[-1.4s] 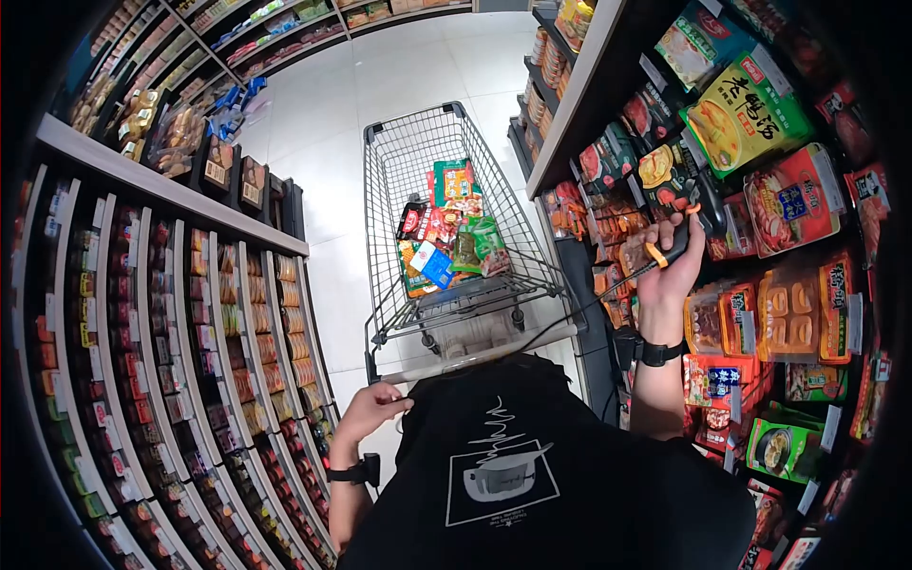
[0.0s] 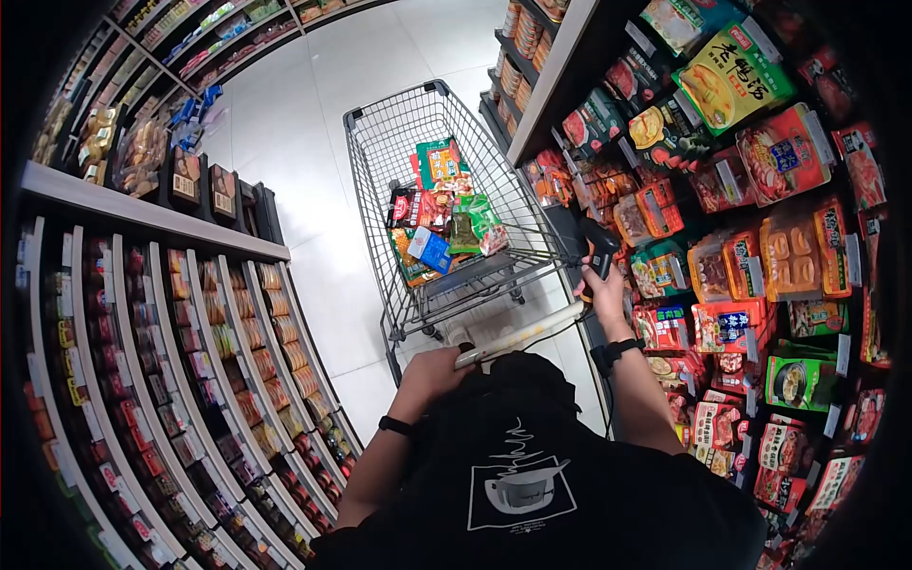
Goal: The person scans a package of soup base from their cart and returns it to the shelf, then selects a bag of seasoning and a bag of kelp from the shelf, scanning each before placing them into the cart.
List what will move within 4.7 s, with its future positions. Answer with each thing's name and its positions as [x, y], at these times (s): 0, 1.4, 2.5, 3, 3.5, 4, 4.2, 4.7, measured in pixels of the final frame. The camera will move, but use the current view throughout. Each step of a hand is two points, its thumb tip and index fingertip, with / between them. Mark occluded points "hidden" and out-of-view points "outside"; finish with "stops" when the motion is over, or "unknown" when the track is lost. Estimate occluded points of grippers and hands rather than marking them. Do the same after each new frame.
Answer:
wire shopping cart: [445, 221] [488, 341] [494, 426] [507, 450] [516, 457] stops
black handheld barcode scanner: [600, 247] [595, 362] [597, 443] [605, 461] [611, 466] stops
left hand: [473, 367]/[455, 364] [465, 447]/[454, 446] [474, 508]/[467, 505] [493, 528]/[482, 522] [505, 533]/[489, 524] stops
right hand: [585, 267]/[585, 261] [585, 388]/[583, 380] [585, 459]/[585, 454] [595, 477]/[594, 472] [598, 481]/[598, 476] stops

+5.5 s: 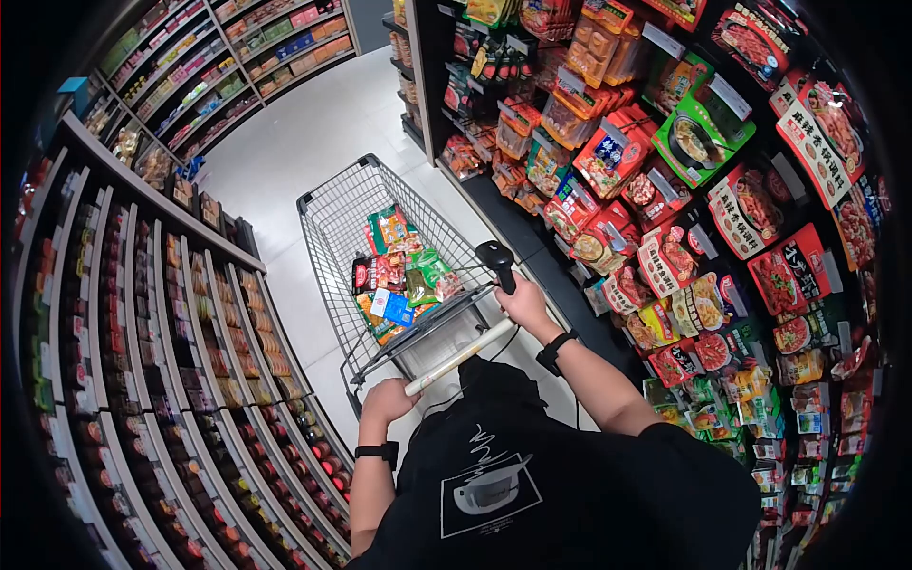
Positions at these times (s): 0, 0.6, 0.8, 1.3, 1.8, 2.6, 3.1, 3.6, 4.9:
wire shopping cart: [395, 265] [388, 264] [390, 265] [386, 265] [400, 267] [440, 293] [468, 314] [485, 336] [483, 351]
black handheld barcode scanner: [497, 262] [496, 260] [496, 262] [495, 261] [497, 263] [533, 282] [554, 305] [581, 334] [575, 351]
left hand: [423, 395]/[410, 394] [421, 393]/[411, 392] [421, 395]/[412, 392] [419, 397]/[408, 396] [415, 396]/[403, 389] [453, 417]/[441, 417] [480, 439]/[469, 439] [500, 466]/[490, 463] [510, 487]/[496, 483]
right hand: [497, 288]/[498, 282] [495, 288]/[497, 283] [497, 288]/[499, 282] [496, 289]/[498, 283] [500, 291]/[500, 284] [537, 310]/[534, 304] [560, 333]/[557, 326] [584, 360]/[581, 353] [581, 378]/[585, 372]

